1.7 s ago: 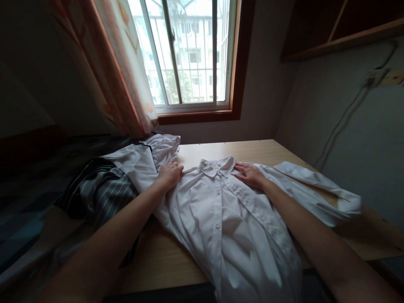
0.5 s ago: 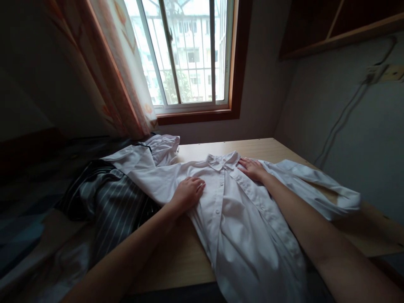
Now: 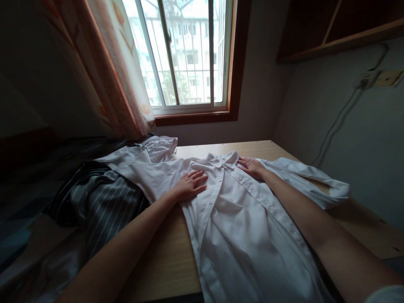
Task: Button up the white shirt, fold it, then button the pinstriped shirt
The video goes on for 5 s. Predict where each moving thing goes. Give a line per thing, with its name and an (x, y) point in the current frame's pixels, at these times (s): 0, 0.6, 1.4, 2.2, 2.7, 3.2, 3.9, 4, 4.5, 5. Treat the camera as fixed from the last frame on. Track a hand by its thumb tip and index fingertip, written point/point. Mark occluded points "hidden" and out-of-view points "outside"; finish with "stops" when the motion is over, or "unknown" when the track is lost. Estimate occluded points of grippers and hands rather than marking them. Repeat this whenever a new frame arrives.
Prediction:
left hand: (206, 187)/(208, 177) (192, 188)/(197, 181) (199, 196)/(201, 185) (187, 211)/(178, 219) (177, 221)/(175, 225) (156, 229)/(157, 225) (222, 169)/(224, 169) (222, 168)/(226, 166) (223, 162)/(218, 165) (216, 163)/(216, 164)
right hand: (238, 167)/(236, 161) (246, 169)/(242, 163) (212, 211)/(208, 212) (238, 204)/(232, 207) (239, 206)/(234, 208) (234, 216)/(232, 217) (228, 198)/(235, 201) stops

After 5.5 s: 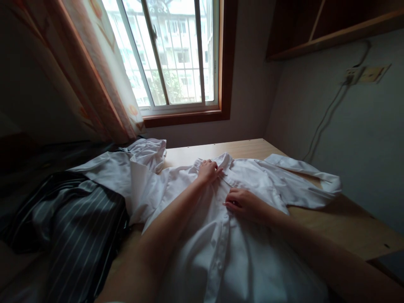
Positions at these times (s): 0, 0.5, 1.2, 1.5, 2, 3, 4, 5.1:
white button-up shirt: (224, 215) (226, 213) (225, 215) (225, 214) (220, 216) (219, 226) stops
left hand: (222, 169)/(217, 169) (215, 162)/(213, 164) (213, 167)/(212, 168) (214, 167)/(212, 169) (214, 166)/(214, 168) (208, 178)/(210, 175) (212, 184)/(217, 181) (217, 191)/(221, 183)
right hand: (225, 204)/(228, 209) (250, 187)/(254, 191) (261, 212)/(259, 214) (273, 231)/(281, 240) (221, 257)/(233, 265) (240, 199)/(239, 185) (215, 182)/(217, 173) (219, 173)/(218, 166)

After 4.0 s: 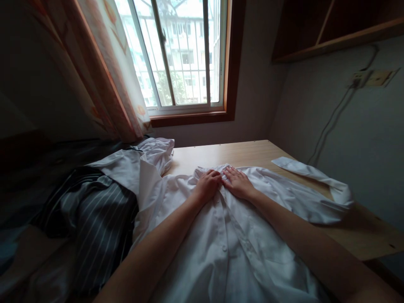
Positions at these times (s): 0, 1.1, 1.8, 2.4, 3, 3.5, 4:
left hand: (219, 181)/(223, 180) (224, 189)/(228, 181) (198, 171)/(196, 169) (199, 167)/(197, 166) (201, 167)/(199, 174) (207, 177)/(204, 173) (210, 180)/(203, 169)
right hand: (222, 180)/(223, 171) (225, 171)/(224, 165) (214, 175)/(212, 175) (213, 174)/(213, 176) (211, 175)/(214, 178) (214, 173)/(215, 175) (224, 174)/(218, 170)

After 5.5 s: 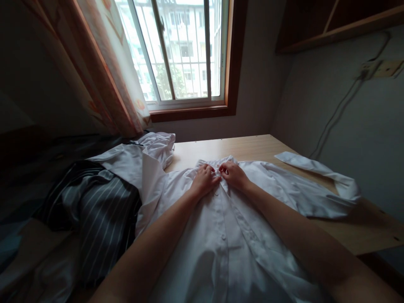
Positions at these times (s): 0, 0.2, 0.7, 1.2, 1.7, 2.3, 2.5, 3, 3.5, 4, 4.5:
left hand: (218, 178)/(215, 174) (218, 178)/(216, 174) (214, 175)/(216, 173) (217, 172)/(217, 173) (216, 170)/(216, 172) (216, 170)/(217, 172) (216, 170)/(217, 172) (216, 169)/(217, 171) (215, 172)/(216, 172) stops

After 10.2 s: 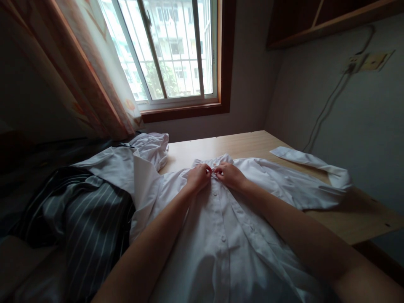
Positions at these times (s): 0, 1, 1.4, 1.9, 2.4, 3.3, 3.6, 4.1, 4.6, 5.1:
left hand: (208, 172)/(210, 172) (212, 169)/(209, 173) (210, 168)/(209, 174) (209, 179)/(208, 173) (207, 168)/(205, 174) (210, 175)/(211, 173) (207, 177)/(209, 171) (210, 174)/(212, 175) (208, 175)/(209, 172) (209, 174)/(204, 165)
right hand: (217, 173)/(214, 175) (219, 175)/(213, 176) (219, 174)/(213, 174) (222, 173)/(215, 175) (222, 175)/(214, 176) (216, 174)/(213, 175) (217, 174)/(213, 175) (218, 174)/(212, 173) (222, 167)/(223, 162) (219, 170)/(217, 168)

